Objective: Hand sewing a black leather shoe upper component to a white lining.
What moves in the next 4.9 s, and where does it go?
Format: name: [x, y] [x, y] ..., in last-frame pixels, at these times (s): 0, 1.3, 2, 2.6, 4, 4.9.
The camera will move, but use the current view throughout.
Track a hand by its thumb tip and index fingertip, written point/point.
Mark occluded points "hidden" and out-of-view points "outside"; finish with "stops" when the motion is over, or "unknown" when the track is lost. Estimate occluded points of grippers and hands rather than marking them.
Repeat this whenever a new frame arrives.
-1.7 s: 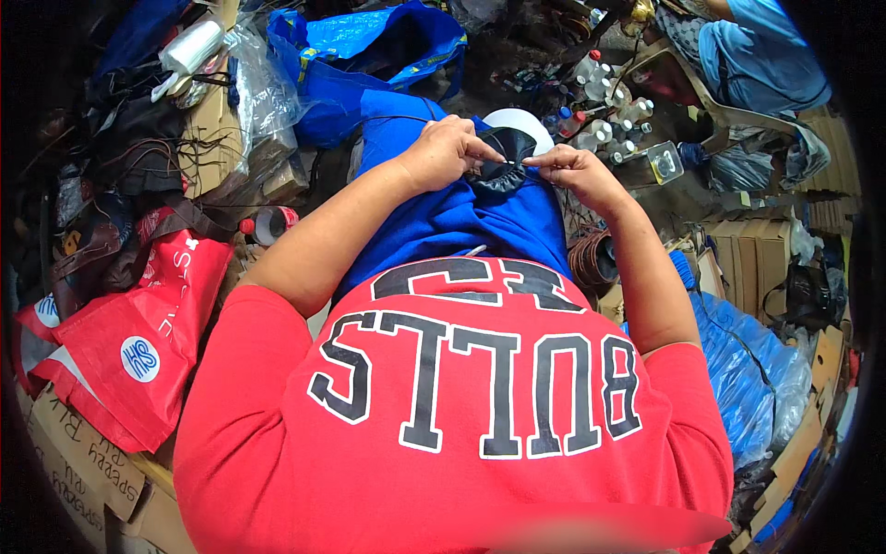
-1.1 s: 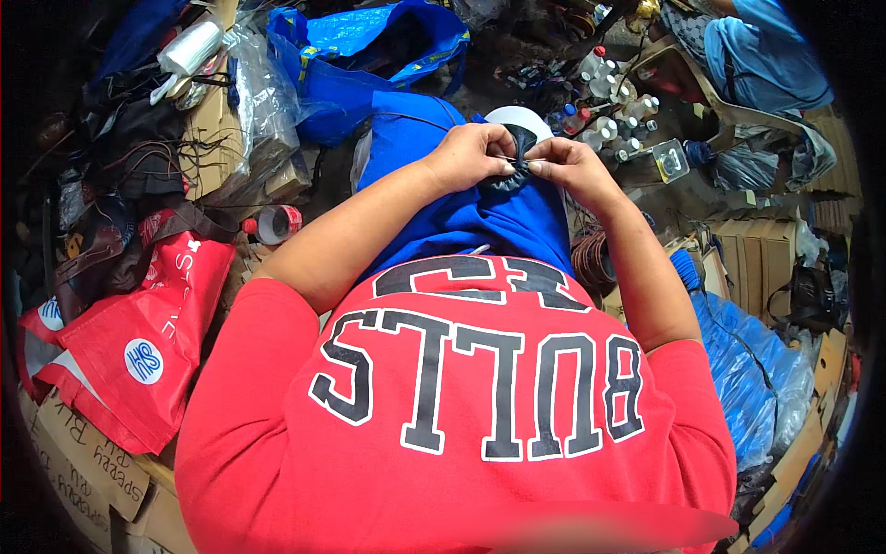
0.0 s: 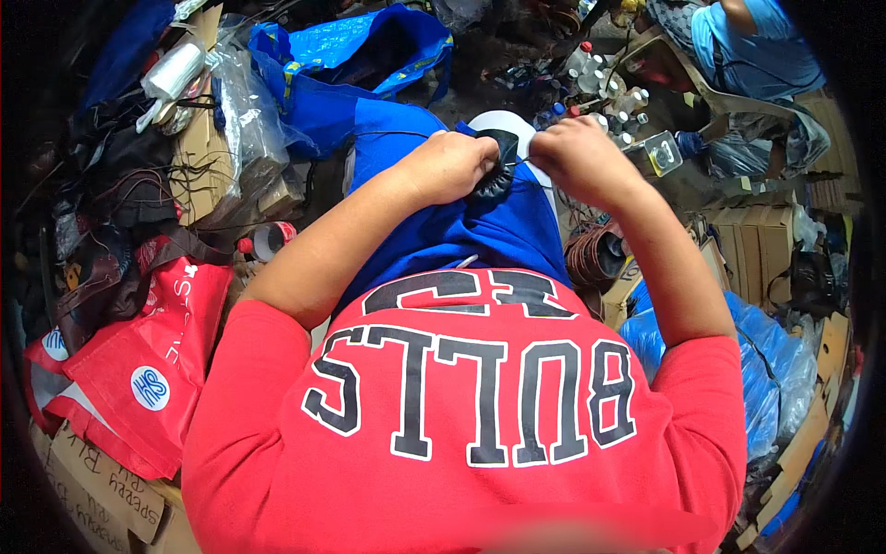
dark sewing thread with needles: [523, 161] [447, 159] [454, 155] [521, 163] [509, 166] [471, 153]
left hand: [488, 165]/[488, 161] [73, 174]/[68, 176] [354, 156]/[350, 162] [502, 168]/[503, 149] [477, 174]/[479, 153] [387, 117]/[395, 78]
right hand: [543, 156]/[544, 151] [757, 267]/[759, 263] [595, 176]/[599, 188] [540, 165]/[532, 157] [528, 176]/[529, 172] [594, 190]/[592, 166]

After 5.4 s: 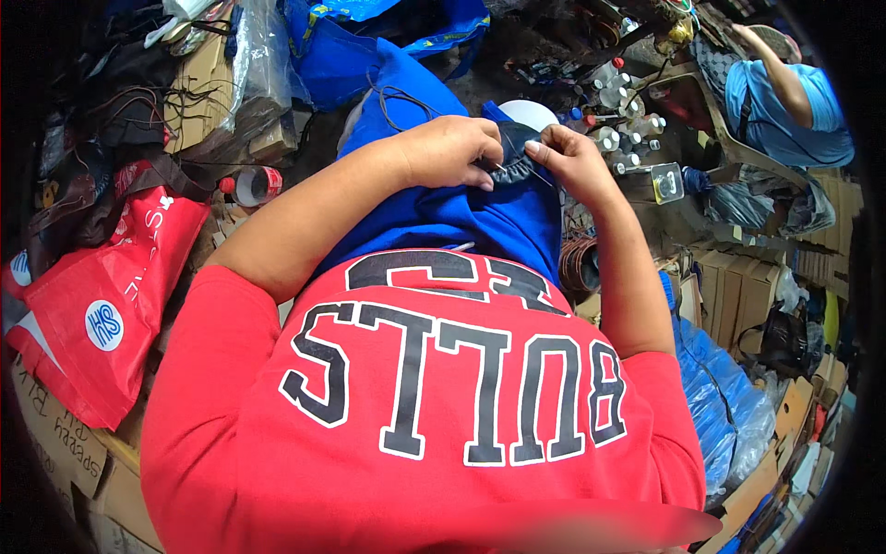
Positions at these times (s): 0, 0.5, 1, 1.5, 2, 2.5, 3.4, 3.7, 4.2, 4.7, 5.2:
dark sewing thread with needles: [401, 102] [535, 165] [575, 172] [532, 164] [530, 163] [530, 159] [501, 152] [516, 158] stops
left hand: [486, 188]/[493, 166] [533, 157]/[532, 133] [527, 151]/[528, 145] [514, 153]/[533, 150] [528, 153]/[537, 149] [517, 154]/[530, 148] [475, 152]/[483, 145] [483, 155]/[498, 149] [482, 147]/[500, 145] [491, 153]/[508, 149] [492, 156]/[507, 146]
right hand: [524, 149]/[537, 152] [529, 180]/[547, 197] [583, 193]/[582, 192] [556, 185]/[546, 170] [543, 183]/[536, 164] [537, 179]/[530, 164] [529, 195]/[525, 168] [539, 188]/[531, 166] [547, 174]/[531, 162] [545, 179]/[531, 164] [535, 175]/[528, 157]

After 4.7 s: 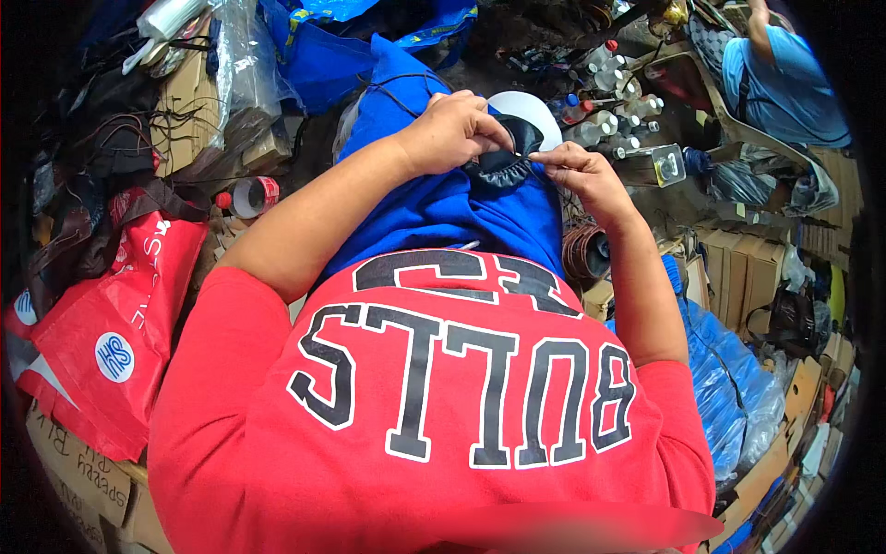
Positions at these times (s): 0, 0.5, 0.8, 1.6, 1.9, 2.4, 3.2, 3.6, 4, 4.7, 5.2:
dark sewing thread with needles: [521, 155] [519, 149] [522, 156] [555, 157] [526, 149] [537, 146] [470, 134] [513, 151] [473, 134] [532, 151] [529, 157]
left hand: [490, 149]/[507, 145] [491, 153]/[506, 141] [510, 159]/[512, 148] [505, 151]/[507, 145] [493, 149]/[496, 143] [402, 103]/[400, 102] [67, 112]/[60, 109] [475, 150]/[471, 139] [344, 92]/[347, 89] [519, 156]/[518, 143] [509, 157]/[524, 150]
right hand: [547, 174]/[531, 159] [536, 170]/[528, 152] [529, 164]/[533, 158] [586, 139]/[589, 136] [545, 159]/[543, 155] [660, 147]/[655, 145] [754, 294]/[757, 290] [549, 175]/[546, 173] [612, 175]/[605, 174] [548, 157]/[541, 148] [547, 178]/[535, 162]

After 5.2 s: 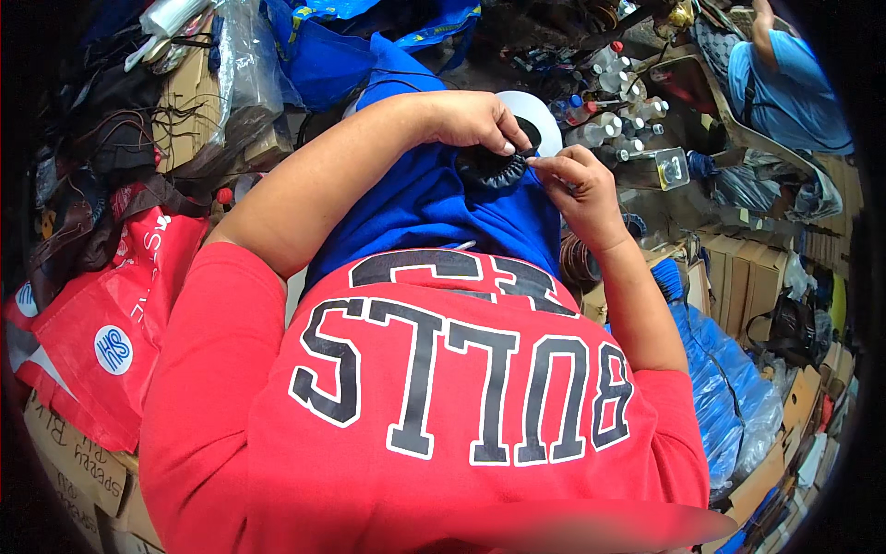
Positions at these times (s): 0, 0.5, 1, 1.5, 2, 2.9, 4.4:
dark sewing thread with needles: [529, 158] [520, 150] [533, 160] [506, 143] [478, 139] [501, 141] [531, 161]
left hand: [509, 158]/[525, 151] [502, 158]/[525, 148] [488, 153]/[495, 138] [468, 55]/[461, 93] [370, 105]/[385, 52] [478, 97]/[483, 85] [504, 149]/[534, 148]
right hand: [547, 180]/[536, 164] [544, 160]/[535, 160] [534, 172]/[541, 163] [613, 129]/[604, 163] [589, 162]/[591, 121] [530, 166]/[550, 181] [560, 183]/[548, 165]

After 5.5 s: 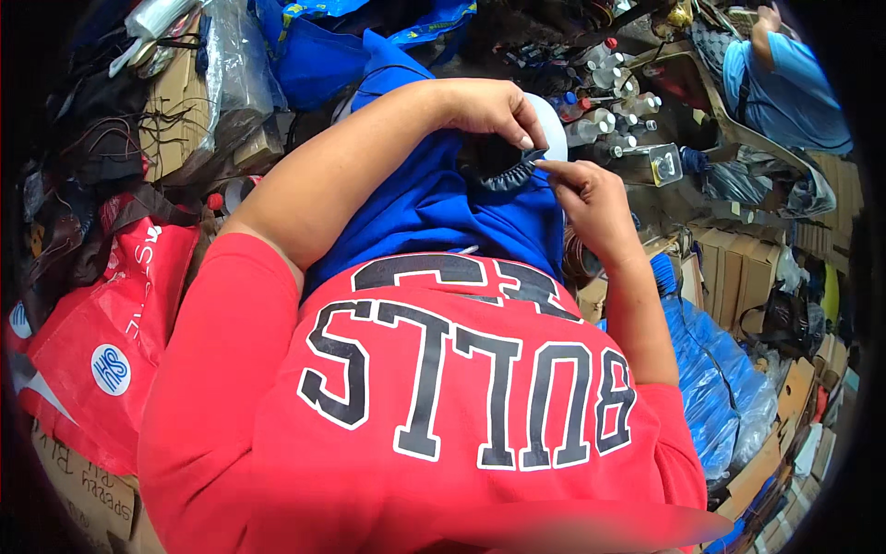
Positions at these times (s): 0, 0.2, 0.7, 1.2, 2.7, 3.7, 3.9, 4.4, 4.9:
dark sewing thread with needles: [534, 163] [539, 165] [536, 161] [500, 158] [516, 150] [535, 160] [540, 166] [555, 168] [524, 160]
left hand: [525, 151]/[542, 148] [528, 150]/[541, 147] [517, 138]/[537, 131] [473, 151]/[483, 146] [486, 155]/[503, 143] [490, 152]/[486, 142] [515, 153]/[498, 142] [521, 169]/[502, 152] [476, 150]/[480, 147]
right hand: [553, 183]/[542, 164] [555, 179]/[540, 165] [540, 179]/[535, 158] [536, 194]/[530, 167] [536, 175]/[528, 154] [541, 174]/[539, 166] [551, 194]/[555, 196] [592, 148]/[594, 145] [557, 166]/[549, 164]

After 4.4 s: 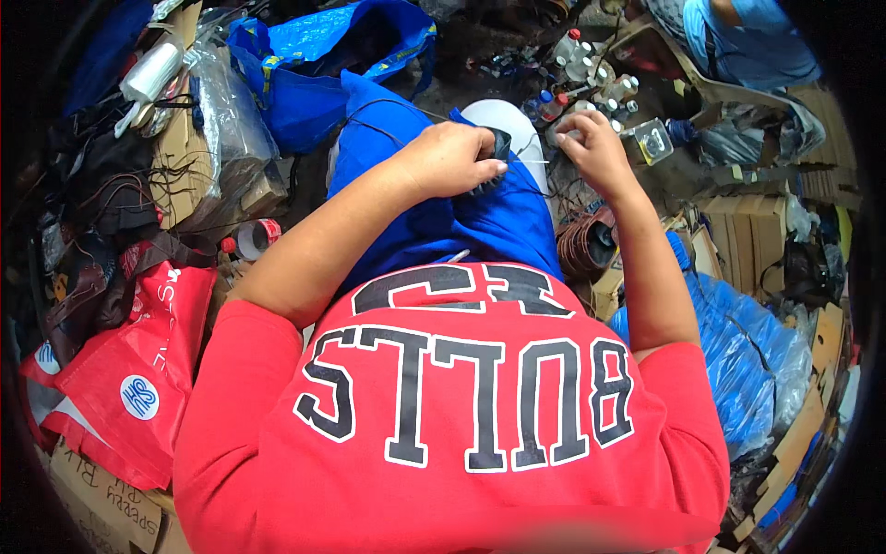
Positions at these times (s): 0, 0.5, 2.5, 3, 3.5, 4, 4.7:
black leather shoe upper: [489, 161] [470, 161] [465, 153] [465, 153] [465, 153] [466, 163] [470, 165]
dark sewing thread with needles: [529, 161] [497, 160] [430, 144] [480, 155] [426, 148] [508, 140] [499, 155]
left hand: [496, 169]/[476, 157] [450, 160]/[453, 157] [59, 171]/[53, 173] [448, 161]/[440, 154] [232, 158]/[234, 175] [478, 149]/[474, 129] [485, 158]/[495, 147]
right hand: [560, 134]/[563, 130] [530, 158]/[522, 159] [771, 241]/[774, 234] [511, 163]/[519, 175] [551, 147]/[559, 162] [524, 140]/[517, 135] [517, 167]/[507, 158]

